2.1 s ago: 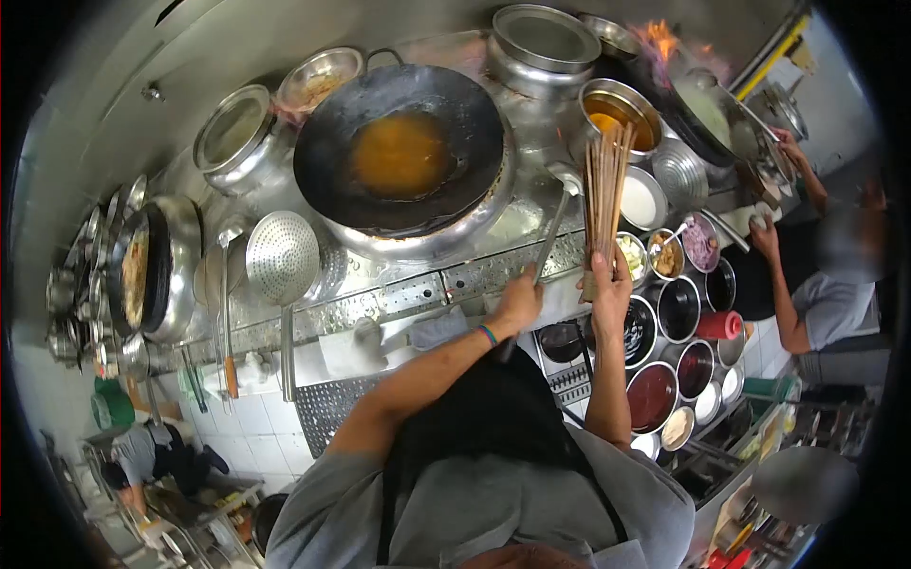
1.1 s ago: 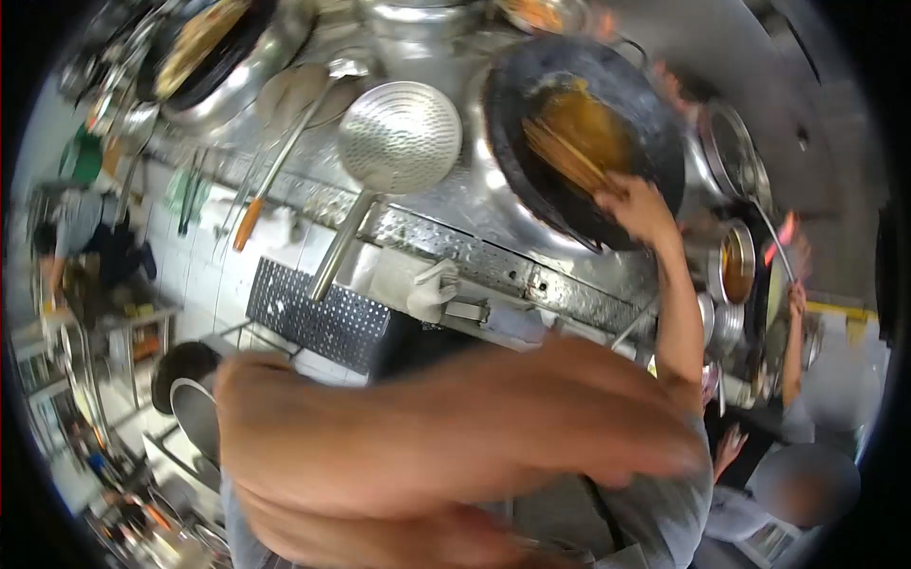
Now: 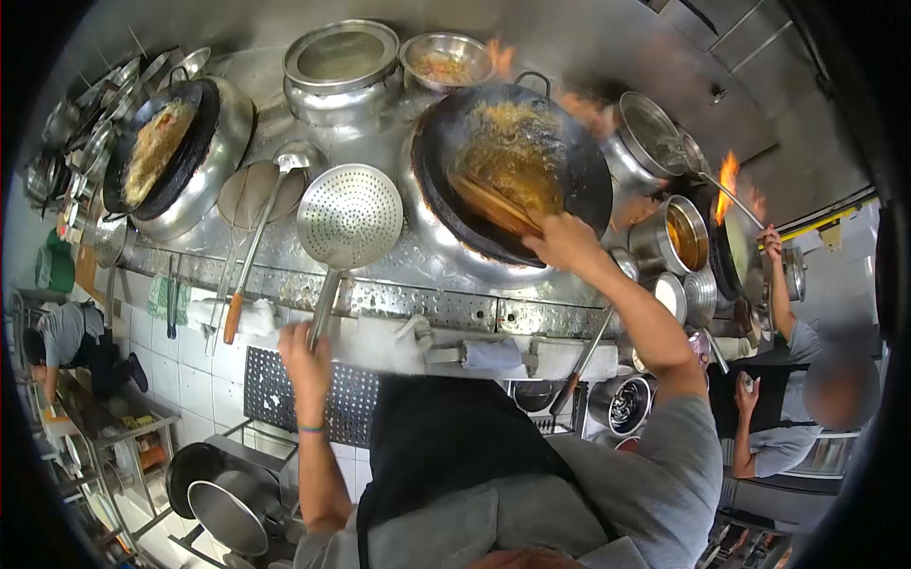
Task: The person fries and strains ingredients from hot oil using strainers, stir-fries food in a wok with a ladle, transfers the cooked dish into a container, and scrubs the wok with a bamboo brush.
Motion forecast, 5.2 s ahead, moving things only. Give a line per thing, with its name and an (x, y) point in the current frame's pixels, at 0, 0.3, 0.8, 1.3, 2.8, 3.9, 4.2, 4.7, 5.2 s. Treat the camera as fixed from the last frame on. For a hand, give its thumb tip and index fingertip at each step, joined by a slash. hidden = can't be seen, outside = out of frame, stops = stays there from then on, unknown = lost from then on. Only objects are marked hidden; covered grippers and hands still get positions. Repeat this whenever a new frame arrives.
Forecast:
bamboo wok brush: (501, 209) (506, 170) (512, 200) (530, 197) (572, 311) (572, 310) (571, 308) (619, 302) (554, 211)
black wok: (514, 174) (514, 174) (514, 174) (514, 174) (516, 177) (515, 125) (484, 116) (494, 165) (513, 158)
left hand: (323, 341)/(313, 326) (337, 345)/(320, 326) (349, 370)/(327, 349) (338, 371)/(319, 350) (532, 283)/(518, 275) (527, 240)/(491, 249) (504, 226)/(475, 250) (527, 274)/(512, 275) (544, 267)/(540, 267)
right hand: (532, 238)/(543, 217) (517, 199)/(530, 186) (541, 233)/(549, 210) (555, 231)/(564, 212) (568, 342)/(587, 333) (560, 342)/(582, 331) (560, 341)/(584, 329) (617, 329)/(607, 330) (595, 245)/(595, 217)

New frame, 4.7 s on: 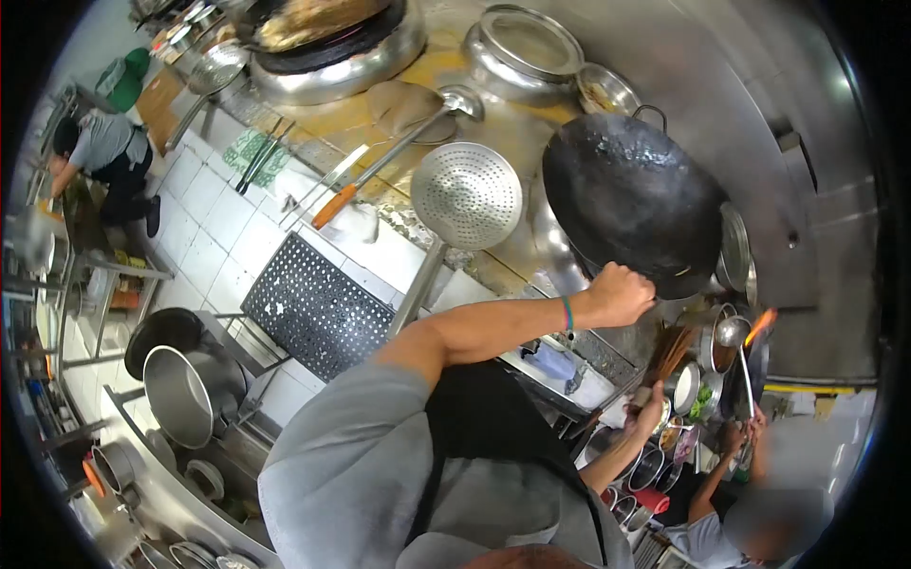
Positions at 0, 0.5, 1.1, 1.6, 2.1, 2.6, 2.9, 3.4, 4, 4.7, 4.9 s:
bamboo wok brush: (666, 363) (655, 267) (656, 186) (679, 223) (665, 348) (627, 362) stops
wire mesh strainer: (408, 111) (408, 111) (408, 111) (408, 111) (408, 111) (408, 111) (408, 111) (408, 111) (408, 111) (429, 87) (425, 16)
left hand: (646, 301)/(633, 296) (634, 306)/(629, 305) (642, 315)/(634, 308) (642, 315)/(633, 307) (643, 318)/(634, 309) (640, 312)/(632, 307) (630, 322)/(644, 309) (349, 376)/(346, 373) (320, 405)/(319, 401) (224, 365)/(224, 365) (215, 346)/(216, 345)
right hand: (660, 382)/(650, 381) (677, 307)/(685, 287) (648, 215)/(663, 214) (679, 266)/(687, 258) (655, 372)/(667, 369) (556, 399)/(549, 402) (531, 367)/(542, 360) (511, 380)/(518, 377) (426, 388)/(427, 380) (321, 152)/(323, 156) (309, 155)/(314, 154)

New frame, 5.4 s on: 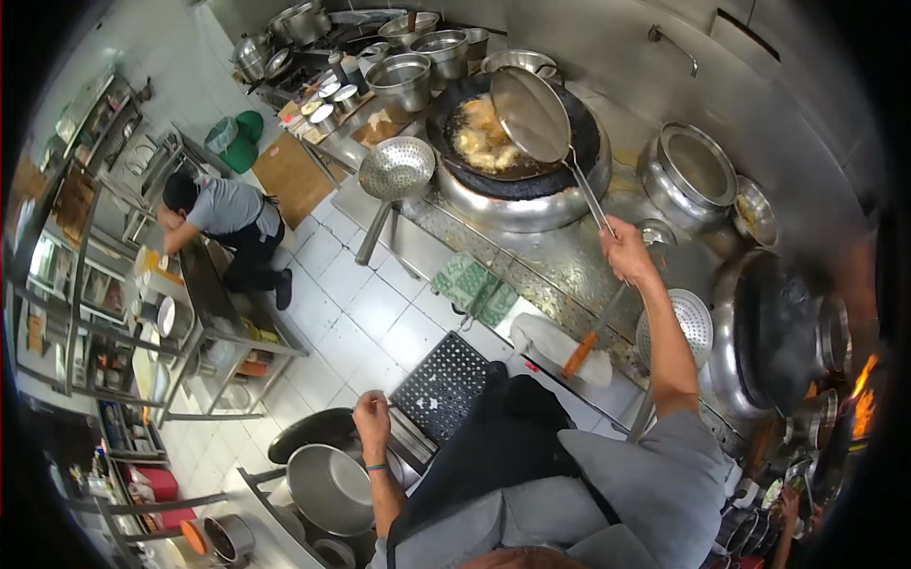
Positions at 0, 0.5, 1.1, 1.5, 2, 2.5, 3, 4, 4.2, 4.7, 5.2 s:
wire mesh strainer: (531, 114) (498, 124) (440, 100) (494, 68) (519, 99) (536, 96) (522, 101) (538, 91) (530, 96) (531, 71) (498, 68)
perforated steel skimmer: (396, 168) (396, 166) (387, 152) (380, 159) (374, 158) (372, 155) (370, 146) (419, 107) (409, 107) (424, 98) (385, 112)
left hand: (380, 398)/(380, 396) (360, 253)/(364, 256) (372, 232)/(373, 228) (356, 234)/(358, 233) (347, 231)/(346, 232) (342, 233)/(344, 230) (336, 232)/(342, 227) (374, 188)/(378, 189) (367, 188)/(372, 190) (391, 165)/(389, 166) (355, 189)/(354, 192)
right hand: (603, 234)/(595, 224) (528, 209)/(520, 204) (469, 197)/(467, 191) (496, 175)/(498, 166) (556, 184)/(552, 180) (591, 187)/(591, 183) (559, 170)/(556, 169) (577, 173)/(575, 172) (567, 168)/(563, 166) (557, 152)/(556, 150) (518, 153)/(516, 151)

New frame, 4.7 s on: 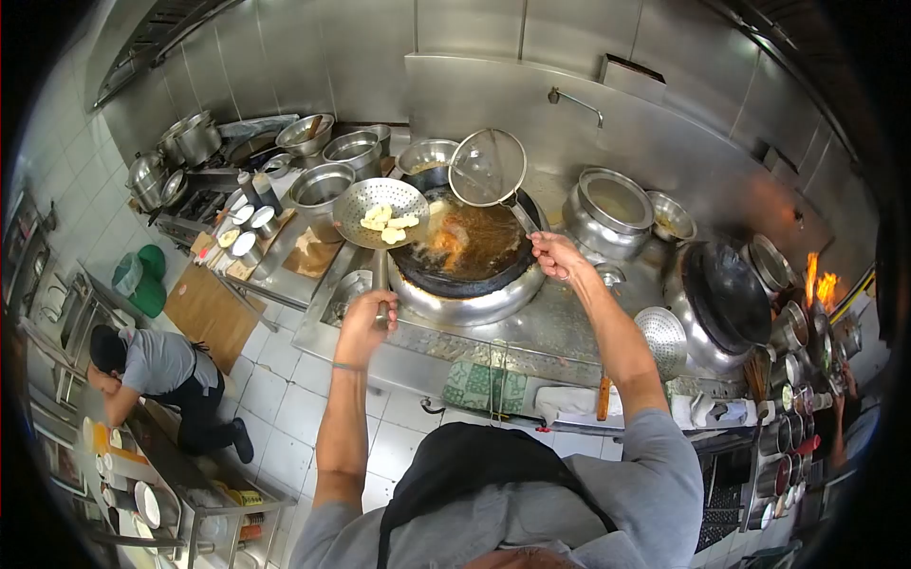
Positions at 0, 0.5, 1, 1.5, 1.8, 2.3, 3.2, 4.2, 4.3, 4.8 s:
steel ladle with orange wooden handle: (606, 363) (606, 363) (606, 363) (606, 363) (606, 363) (606, 363) (609, 315) (393, 351) (396, 349) (427, 360)
wire mesh strainer: (487, 168) (458, 170) (428, 186) (422, 207) (430, 210) (468, 188) (461, 225) stops
perforated steel skimmer: (380, 213) (346, 235) (345, 278) (356, 282) (358, 283) (355, 282) (350, 293) (338, 303) (331, 298) (356, 217)
left hand: (391, 296)/(388, 298) (365, 332)/(363, 335) (371, 357)/(369, 358) (382, 367)/(380, 368) (383, 371)/(382, 371) (377, 364)/(377, 365) (380, 363)/(378, 366) (379, 382)/(373, 382) (372, 380)/(366, 379) (348, 295)/(335, 286)
right hand: (535, 241)/(532, 239) (499, 251)/(496, 250) (470, 276)/(464, 268) (478, 306)/(472, 302) (481, 314)/(477, 305) (519, 294)/(518, 274) (605, 353)/(615, 336) (421, 361)/(408, 366) (429, 363)/(414, 367) (473, 390)/(452, 392)

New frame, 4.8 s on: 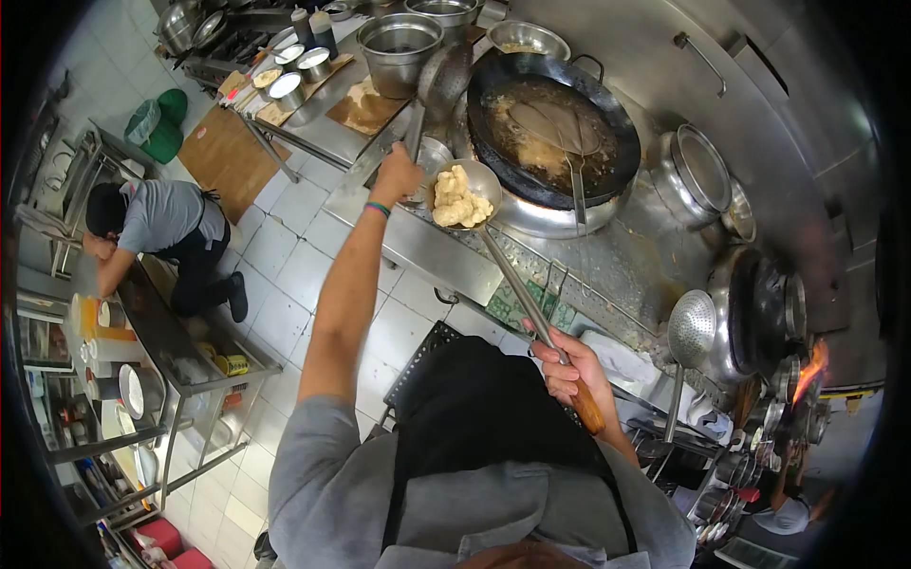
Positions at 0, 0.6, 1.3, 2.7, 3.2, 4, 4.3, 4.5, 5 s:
steel ladle with orange wooden handle: (512, 282) (543, 256) (742, 527) outside outside outside stops
perforated steel skimmer: (446, 78) (412, 143) hidden hidden hidden hidden hidden hidden hidden
left hand: (410, 165)/(395, 151) (411, 248)/(412, 241) (595, 314)/(575, 287) (726, 405)/(728, 392) (739, 422)/(738, 414) (729, 533)/(732, 524) (723, 530)/(727, 518) (719, 536)/(722, 522) (715, 514)/(716, 503)
right hand: (555, 332)/(528, 325) (568, 358)/(542, 339) (678, 500)/(682, 483) outside outside outside stops

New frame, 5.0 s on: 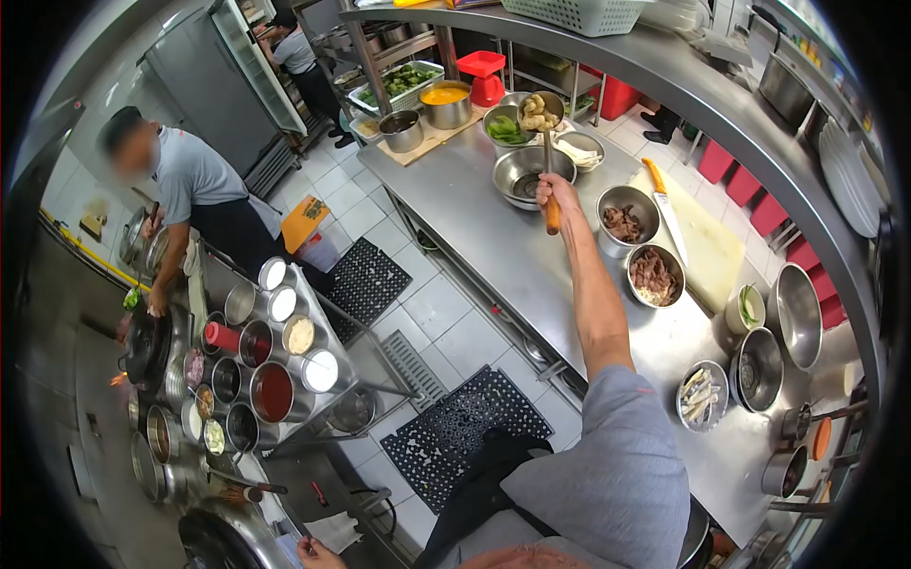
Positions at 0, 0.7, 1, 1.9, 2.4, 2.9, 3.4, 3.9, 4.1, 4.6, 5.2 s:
steel ladle with orange wooden handle: (548, 156) (540, 164) (509, 327) outside hidden hidden hidden hidden hidden hidden hidden
left hand: (309, 535)/(306, 537) (327, 550)/(324, 550) (344, 555)/(343, 554) unknown
right hand: (540, 174)/(546, 180) (535, 197)/(540, 186) (524, 374)/(528, 362) outside outside outside unknown

